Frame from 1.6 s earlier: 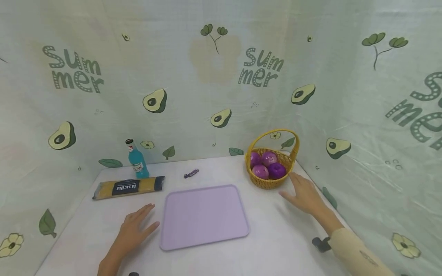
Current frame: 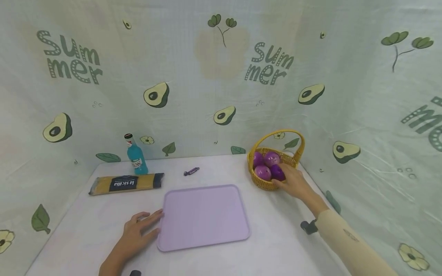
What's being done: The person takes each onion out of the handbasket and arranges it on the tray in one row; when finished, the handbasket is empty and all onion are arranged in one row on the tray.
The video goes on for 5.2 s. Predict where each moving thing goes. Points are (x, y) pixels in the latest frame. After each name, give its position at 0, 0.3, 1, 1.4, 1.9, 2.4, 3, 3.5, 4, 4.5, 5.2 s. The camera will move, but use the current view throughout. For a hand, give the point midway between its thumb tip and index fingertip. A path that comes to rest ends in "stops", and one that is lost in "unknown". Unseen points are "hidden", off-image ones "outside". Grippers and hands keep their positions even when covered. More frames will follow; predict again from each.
right hand: (278, 173) (277, 171) (273, 170) (270, 170) (267, 171) (264, 172) (265, 171) (266, 168) (269, 168) (271, 169) (271, 171)

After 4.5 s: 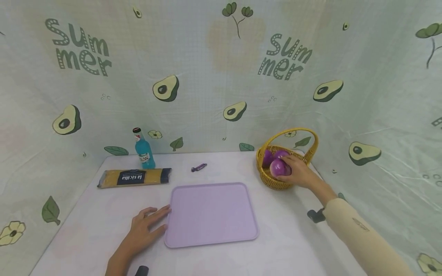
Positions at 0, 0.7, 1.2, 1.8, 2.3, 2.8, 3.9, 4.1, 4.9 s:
light purple onion: (278, 168) (277, 171) (274, 172) (270, 172) (265, 173) (262, 175) (256, 178) (255, 178) (250, 180)
right hand: (283, 168) (282, 171) (279, 172) (273, 174) (270, 175) (266, 176) (258, 180) (257, 180) (252, 182)

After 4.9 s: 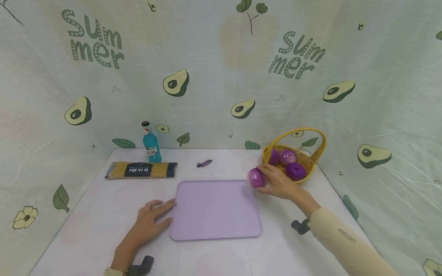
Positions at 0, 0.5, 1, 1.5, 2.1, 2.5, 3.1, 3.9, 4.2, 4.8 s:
light purple onion: (256, 178) (254, 179) (251, 181) (248, 182) (244, 182) (242, 183) (239, 184) (233, 185) (231, 186) (227, 186)

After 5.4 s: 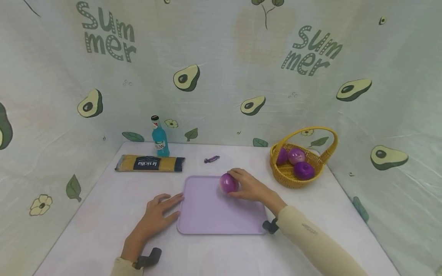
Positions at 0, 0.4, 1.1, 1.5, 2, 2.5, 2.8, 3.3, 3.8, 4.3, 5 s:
light purple onion: (228, 183) (222, 183) (213, 182) (207, 181) (201, 180) (200, 181) (198, 180) (194, 180) (192, 181) stops
right hand: (229, 186) (223, 187) (214, 184) (208, 184) (201, 183) (201, 183) (199, 182) (196, 182) (193, 182) (193, 181) (191, 179)

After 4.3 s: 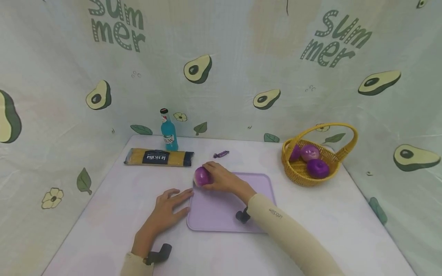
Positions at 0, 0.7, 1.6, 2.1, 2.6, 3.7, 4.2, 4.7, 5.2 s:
right hand: (203, 178) (201, 175) (210, 175) (224, 175) (236, 174) (261, 174) (269, 173) (276, 172) (285, 171)

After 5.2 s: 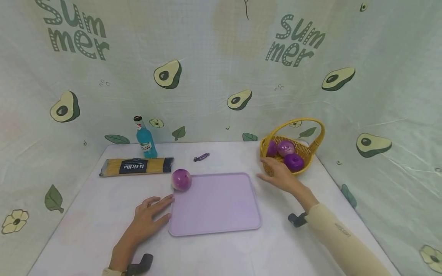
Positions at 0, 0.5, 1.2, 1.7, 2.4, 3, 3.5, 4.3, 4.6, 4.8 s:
right hand: (261, 168) (269, 166) (278, 164) (283, 162) (290, 160) (294, 157) unknown

